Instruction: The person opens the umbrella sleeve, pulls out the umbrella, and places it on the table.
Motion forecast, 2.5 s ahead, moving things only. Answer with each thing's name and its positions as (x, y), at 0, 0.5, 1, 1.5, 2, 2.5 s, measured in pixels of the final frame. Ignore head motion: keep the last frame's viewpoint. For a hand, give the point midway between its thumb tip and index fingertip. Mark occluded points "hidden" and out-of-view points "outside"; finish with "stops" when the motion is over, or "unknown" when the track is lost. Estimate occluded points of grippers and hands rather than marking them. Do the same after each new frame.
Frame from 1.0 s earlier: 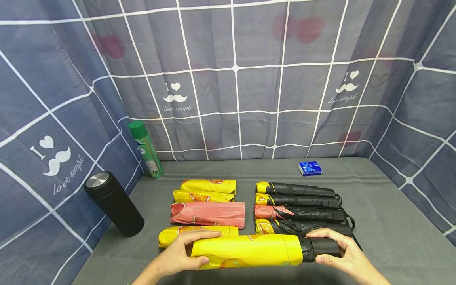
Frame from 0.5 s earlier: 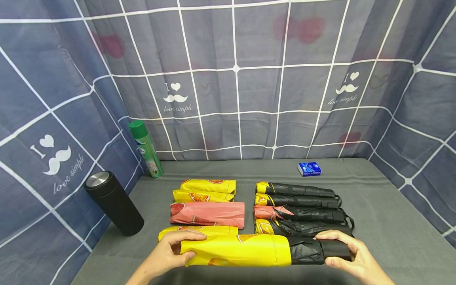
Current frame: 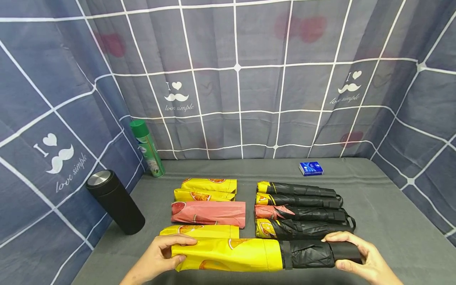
yellow umbrella sleeve: (227, 254) (214, 255) (202, 257) stops
left hand: (187, 252) (175, 253) (166, 254) (167, 251) (167, 249) (171, 251)
right hand: (335, 253) (352, 258) (360, 256) (351, 255) (345, 255) (343, 256)

